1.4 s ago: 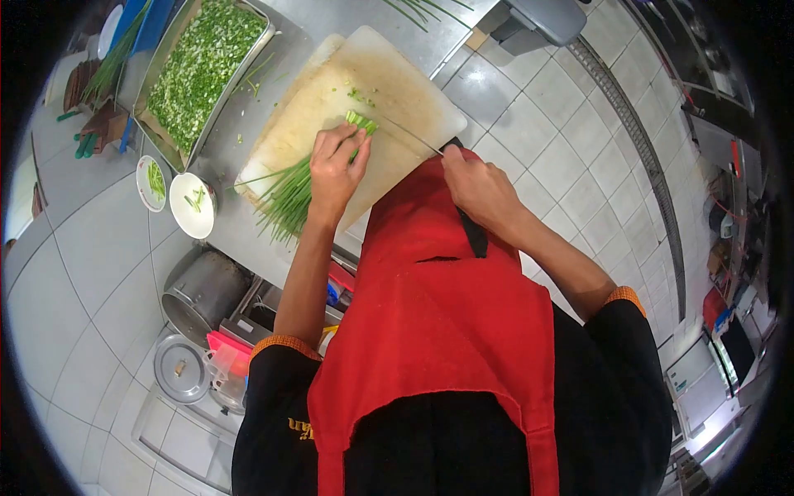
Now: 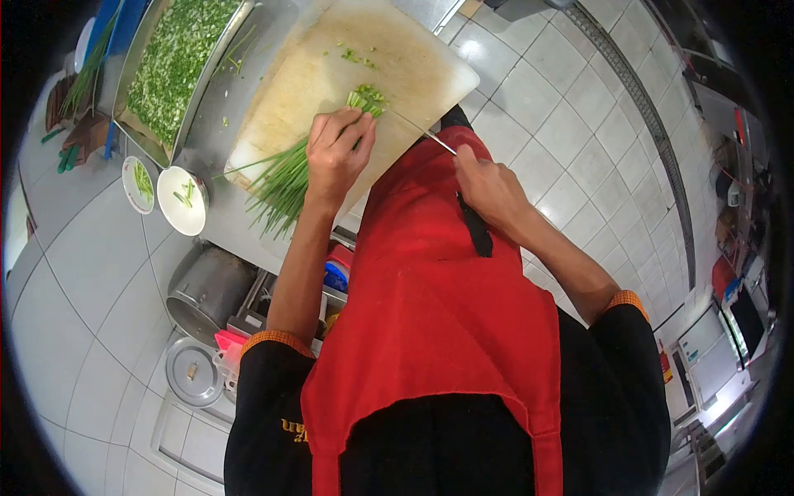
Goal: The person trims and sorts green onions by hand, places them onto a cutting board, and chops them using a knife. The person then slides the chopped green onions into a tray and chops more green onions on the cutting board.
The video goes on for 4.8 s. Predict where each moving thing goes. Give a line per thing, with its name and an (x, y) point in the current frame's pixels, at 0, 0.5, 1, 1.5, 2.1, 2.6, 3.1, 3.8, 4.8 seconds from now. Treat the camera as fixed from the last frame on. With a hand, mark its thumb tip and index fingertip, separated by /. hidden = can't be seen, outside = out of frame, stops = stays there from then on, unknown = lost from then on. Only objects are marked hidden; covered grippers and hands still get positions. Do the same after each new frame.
kitchen knife: (432, 135) (447, 96) (444, 21) (380, 105) (381, 130) (373, 124) (403, 139) (368, 124) (364, 127)
bunch of green onions: (301, 165) (300, 165) (289, 171) (283, 169) stops
white cutting board: (351, 102) (351, 102) (334, 100) stops
left hand: (369, 122)/(368, 116) (370, 125)/(369, 118) (355, 125)/(353, 120) (347, 126)/(344, 120) (347, 124)/(344, 119) (346, 124)/(343, 118) (344, 125)/(341, 121) stops
right hand: (462, 170)/(469, 165) (453, 119)/(461, 115) (447, 46)/(459, 57) (399, 123)/(411, 123) (405, 151)/(413, 149) (399, 147)/(402, 142) (432, 169)/(438, 170) (394, 144)/(398, 142) (387, 147)/(392, 143)

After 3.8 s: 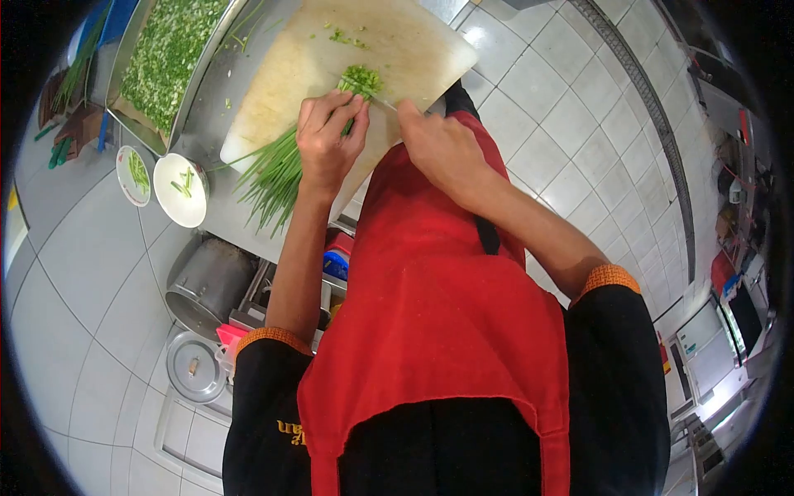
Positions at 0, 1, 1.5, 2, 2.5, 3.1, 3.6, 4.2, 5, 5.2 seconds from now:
kitchen knife: (387, 105) (383, 108) (407, 120) (387, 113) (390, 117) (395, 122) (398, 130) (383, 120) (372, 112) (396, 133)
left hand: (362, 106)/(360, 101) (361, 108)/(358, 107) (366, 121)/(361, 108) (358, 115)/(356, 104) (357, 112)/(355, 106) (356, 112)/(354, 108) (353, 111)/(353, 107) (352, 116)/(349, 109) stops
right hand: (416, 128)/(419, 126) (408, 130)/(412, 126) (440, 156)/(448, 154) (415, 138)/(424, 135) (415, 143)/(418, 137) (419, 148)/(427, 145) (422, 154)/(427, 151) (408, 143)/(416, 140) (397, 136)/(402, 133) (419, 160)/(425, 155)

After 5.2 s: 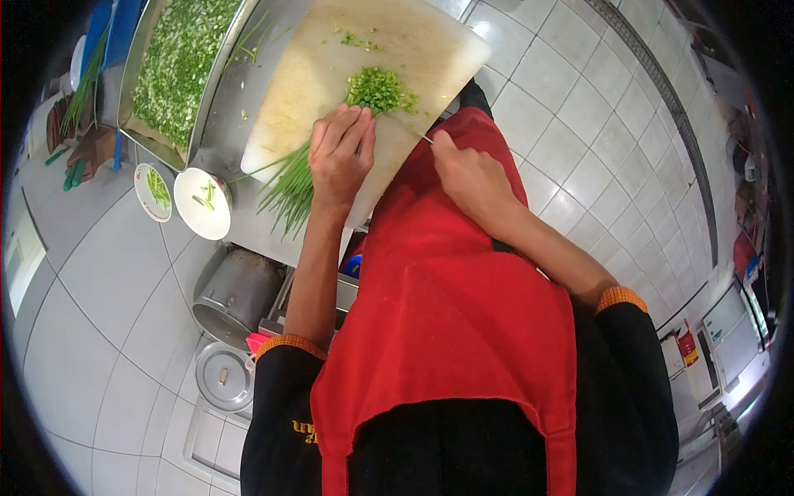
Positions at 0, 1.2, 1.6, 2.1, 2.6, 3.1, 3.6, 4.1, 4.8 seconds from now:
kitchen knife: (417, 133) (427, 139) (409, 133) (410, 133) (404, 133) (402, 133) (403, 137) (381, 126) (418, 145)
bunch of green onions: (309, 165) (306, 169) (305, 169) (304, 168) (303, 170) (304, 169) (303, 168) (306, 171) (308, 187)
left hand: (369, 123)/(367, 111) (369, 122)/(368, 117) (368, 123)/(365, 117) (367, 122)/(365, 116) (364, 125)/(363, 122) (366, 125)/(365, 119) (364, 128)/(363, 124) (365, 128)/(364, 124) (352, 147)/(351, 141)
right hand: (443, 158)/(448, 153) (459, 170)/(464, 167) (435, 156)/(448, 154) (438, 160)/(443, 156) (433, 160)/(440, 155) (428, 157)/(432, 154) (432, 164)/(438, 159) (406, 144)/(409, 139) (443, 172)/(454, 166)

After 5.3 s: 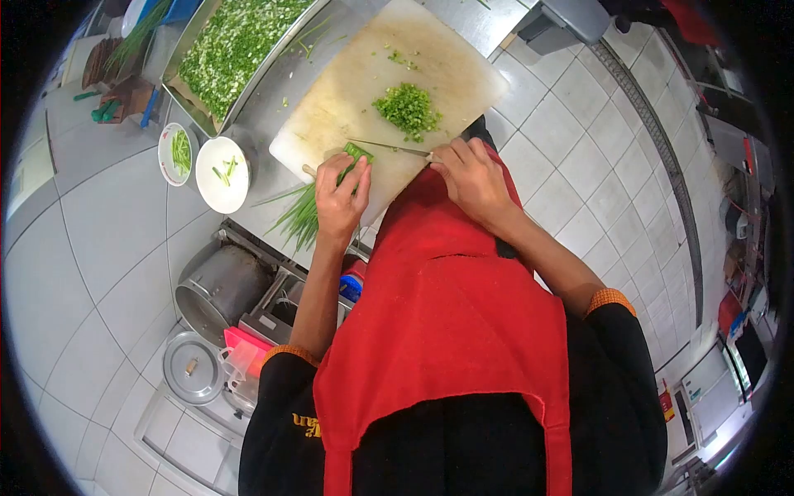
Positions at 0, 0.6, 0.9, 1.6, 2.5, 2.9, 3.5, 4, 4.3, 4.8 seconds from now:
kitchen knife: (407, 150) (426, 77) (463, 60) (406, 100) (407, 98) (403, 83) (416, 125) (418, 129) (441, 144) (414, 128)
bunch of green onions: (319, 198) (319, 198) (319, 194) (319, 197) (317, 195) (330, 161) stops
pile of chopped green onions: (407, 109) (410, 66) (397, 56) (397, 56) (397, 56) (393, 53) (398, 57) stops
left hand: (366, 171)/(365, 160) (365, 166)/(365, 160) (364, 166)/(363, 158) (364, 159)/(360, 152) (366, 161)/(363, 152) (387, 120)/(384, 110) stops
right hand: (439, 167)/(441, 158) (453, 98)/(458, 89) (492, 81)/(498, 68) (438, 116)/(438, 108) (436, 116)/(439, 107) (428, 104)/(435, 98) (434, 144)/(449, 146) (429, 146)/(448, 151) (464, 171)/(483, 177) (428, 148)/(448, 148)

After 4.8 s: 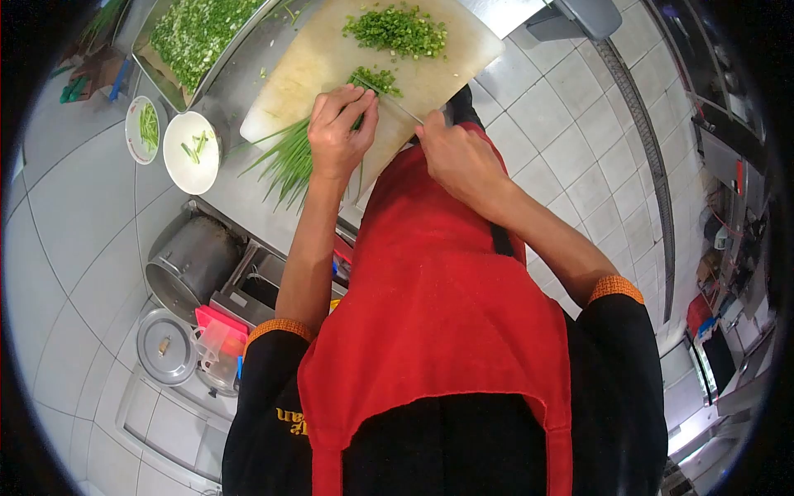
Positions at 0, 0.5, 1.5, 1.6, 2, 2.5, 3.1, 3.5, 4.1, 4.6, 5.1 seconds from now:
kitchen knife: (404, 110) (431, 135) (394, 107) (389, 106) (425, 135) (402, 115) (424, 136) (412, 129) (385, 114) (410, 137) (384, 116)
left hand: (371, 101)/(371, 95) (371, 102)/(372, 95) (369, 106)/(367, 98) (369, 105)/(368, 98) (369, 105)/(366, 104) (367, 107)/(365, 104) (370, 115)/(368, 105) (363, 120)/(363, 108) stops
right hand: (418, 134)/(439, 136) (450, 166)/(469, 171) (407, 131)/(429, 133) (398, 124)/(420, 127) (446, 169)/(464, 172) (418, 141)/(439, 143) (441, 166)/(460, 170) (428, 154)/(449, 156) (395, 134)/(415, 135) (424, 163)/(446, 164) (394, 136)/(416, 137)

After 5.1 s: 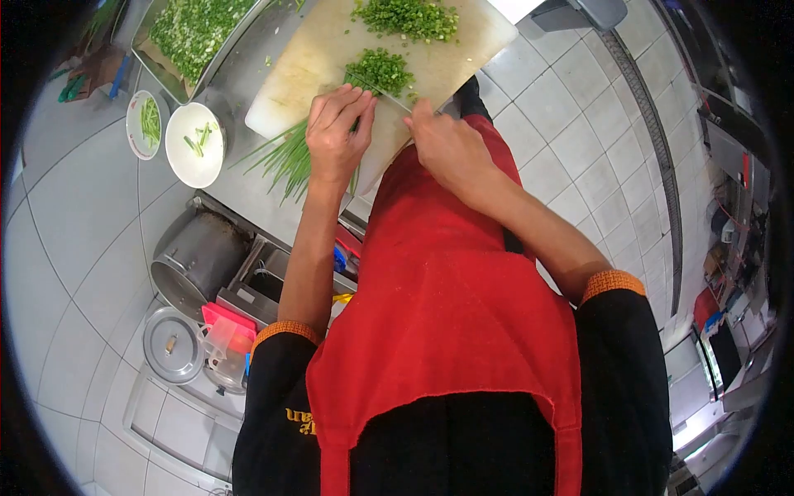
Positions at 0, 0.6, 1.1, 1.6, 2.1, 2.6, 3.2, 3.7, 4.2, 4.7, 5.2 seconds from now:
kitchen knife: (396, 102) (421, 122) (401, 114) (427, 125) (397, 111) (425, 134) (398, 119) (385, 109) (427, 137) (392, 127) (408, 136)
left hand: (370, 102)/(368, 94) (369, 102)/(367, 98) (370, 100)/(366, 97) (366, 104)/(364, 98) (366, 105)/(361, 99) (365, 104)/(361, 100) (362, 106)/(358, 102) (361, 115)/(357, 104) (357, 112)/(358, 104) (354, 120)/(354, 112) (355, 117)/(354, 112)
right hand: (407, 122)/(429, 123) (436, 149)/(461, 151) (412, 134)/(433, 136) (438, 150)/(462, 153) (412, 136)/(434, 136) (442, 163)/(463, 164) (413, 141)/(435, 142) (400, 130)/(423, 130) (444, 166)/(465, 168) (408, 149)/(430, 147) (423, 160)/(444, 160)

